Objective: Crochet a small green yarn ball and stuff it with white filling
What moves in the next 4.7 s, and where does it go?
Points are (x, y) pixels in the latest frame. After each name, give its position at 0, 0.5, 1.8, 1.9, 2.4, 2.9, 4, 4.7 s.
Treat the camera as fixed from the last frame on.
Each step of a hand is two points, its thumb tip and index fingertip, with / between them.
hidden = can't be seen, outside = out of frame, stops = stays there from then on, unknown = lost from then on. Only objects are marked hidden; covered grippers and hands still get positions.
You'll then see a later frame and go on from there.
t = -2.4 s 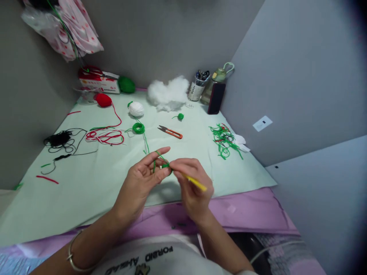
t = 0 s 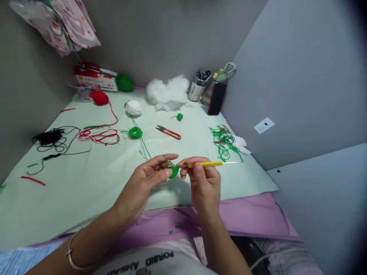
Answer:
yellow-handled crochet hook: (208, 164) (197, 195) (208, 162) (208, 166) (202, 188) (190, 195) (186, 203) (210, 161)
loose coil of green yarn: (135, 133) (135, 134) (137, 137) (138, 137) (135, 139) (134, 140) (134, 140) (135, 143)
left hand: (175, 168)/(178, 156) (174, 169)/(170, 150) (174, 169)/(176, 158) (172, 169)/(174, 157) (173, 166)/(176, 156) (176, 166)/(177, 153) (173, 170)/(169, 152) (174, 172)/(179, 156)
right hand: (193, 161)/(184, 163) (179, 180)/(170, 173) (197, 161)/(187, 164) (196, 165)/(186, 167) (184, 175)/(175, 170) (177, 176)/(171, 168) (174, 182)/(164, 174) (200, 160)/(191, 163)

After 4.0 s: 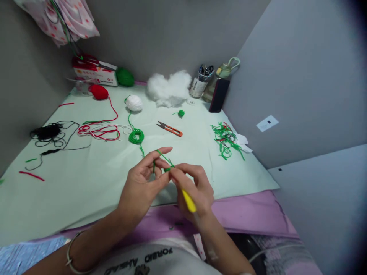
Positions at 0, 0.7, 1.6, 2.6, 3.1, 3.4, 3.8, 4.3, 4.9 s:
yellow-handled crochet hook: (189, 201) (215, 159) (202, 181) (212, 158) (213, 173) (189, 204) (210, 167) (208, 172) (208, 173)
left hand: (175, 167)/(171, 149) (176, 170)/(181, 153) (178, 163)/(174, 144) (174, 167)/(177, 154) (173, 167)/(174, 152) (174, 163)/(177, 151) (174, 166)/(176, 150) (179, 168)/(181, 155) (179, 167)/(179, 151)
right hand: (176, 180)/(166, 171) (204, 157)/(194, 160) (184, 167)/(178, 162) (200, 158)/(190, 162) (193, 169)/(184, 169) (177, 175)/(168, 172) (192, 163)/(182, 163) (187, 167)/(178, 164) (188, 166)/(180, 166)

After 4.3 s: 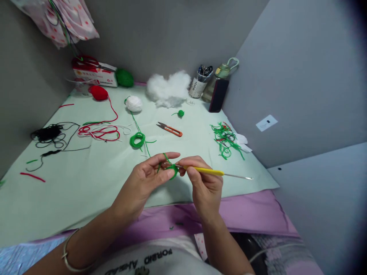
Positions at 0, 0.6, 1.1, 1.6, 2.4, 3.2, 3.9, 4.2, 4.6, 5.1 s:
yellow-handled crochet hook: (208, 171) (207, 172) (210, 158) (208, 161) (210, 161) (210, 171) (213, 169) (213, 161) (210, 163) (188, 200)
small green crochet piece: (173, 171) (174, 170) (169, 170) (175, 171) (168, 169) (166, 167) (170, 171) (168, 171) (172, 171) (168, 170)
left hand: (178, 168)/(180, 155) (178, 167)/(178, 151) (173, 168)/(179, 153) (174, 165)/(181, 157) (172, 168)/(175, 156) (171, 169)/(176, 156) (175, 168)/(178, 152) (171, 165)/(175, 151) (175, 167)/(175, 149) (175, 166)/(172, 148)
right hand: (187, 167)/(178, 164) (187, 166)/(180, 166) (197, 158)/(190, 161) (195, 159)/(188, 161) (198, 159)/(188, 165) (191, 168)/(179, 168) (198, 165)/(186, 167) (201, 158)/(190, 162) (196, 160)/(186, 163) (175, 178)/(166, 173)

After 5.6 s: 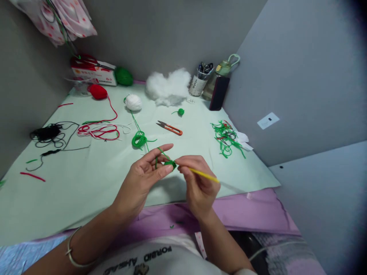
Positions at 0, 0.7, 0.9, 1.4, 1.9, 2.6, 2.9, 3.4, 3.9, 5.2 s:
yellow-handled crochet hook: (204, 175) (206, 158) (210, 165) (211, 163) (214, 165) (204, 178) (213, 171) (198, 184) (205, 155) (214, 162)
loose coil of green yarn: (139, 141) (140, 142) (140, 142) (141, 145) (142, 145) (141, 145) (140, 150) (141, 152) (140, 152) (143, 153)
left hand: (176, 164)/(173, 145) (173, 167)/(175, 153) (173, 168)/(173, 151) (174, 164)/(175, 148) (169, 159)/(173, 151) (171, 167)/(171, 147) (169, 161)/(173, 150) (170, 161)/(176, 152) (173, 169)/(176, 155) (171, 159)/(175, 151)
right hand: (181, 168)/(173, 163) (194, 157)/(184, 161) (192, 163)/(182, 164) (194, 161)/(183, 163) (193, 161)/(184, 159) (182, 173)/(172, 167) (193, 165)/(183, 162) (181, 170)/(173, 164) (195, 154)/(186, 159) (196, 160)/(186, 160)

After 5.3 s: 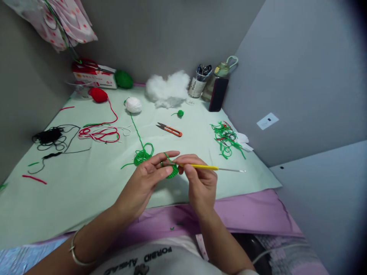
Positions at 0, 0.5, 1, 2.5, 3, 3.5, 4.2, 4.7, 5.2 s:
yellow-handled crochet hook: (202, 167) (210, 161) (216, 167) (208, 156) (209, 163) (210, 178) (189, 196) (208, 162) (183, 202)
left hand: (175, 164)/(178, 152) (172, 169)/(174, 153) (173, 165)/(177, 152) (173, 168)/(178, 152) (173, 165)/(178, 152) (175, 170)/(172, 152) (177, 166)/(178, 152) (174, 167)/(177, 154) (175, 172)/(172, 150)
right hand: (188, 162)/(179, 162) (198, 160)/(186, 164) (199, 164)/(187, 164) (198, 155)/(188, 160) (193, 160)/(186, 161) (187, 172)/(178, 168) (177, 176)/(171, 167) (193, 160)/(184, 162) (174, 179)/(164, 174)

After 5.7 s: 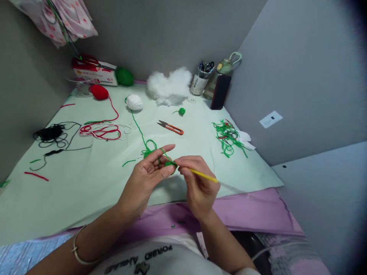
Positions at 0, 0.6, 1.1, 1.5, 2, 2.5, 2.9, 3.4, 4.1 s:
yellow-handled crochet hook: (204, 176) (208, 158) (186, 197) (205, 164) (187, 195) (206, 162) (209, 158) (208, 179) (210, 162)
left hand: (177, 165)/(174, 146) (175, 165)/(178, 151) (176, 168)/(174, 146) (177, 167)/(177, 147) (176, 166)/(179, 150) (177, 168)/(179, 150) (172, 168)/(172, 148) (170, 162)/(175, 152) (171, 159)/(174, 147)
right hand: (181, 168)/(173, 163) (194, 157)/(185, 158) (176, 176)/(167, 169) (189, 160)/(180, 161) (176, 171)/(167, 166) (189, 159)/(181, 159) (196, 158)/(184, 162) (187, 170)/(179, 165) (195, 160)/(188, 160)

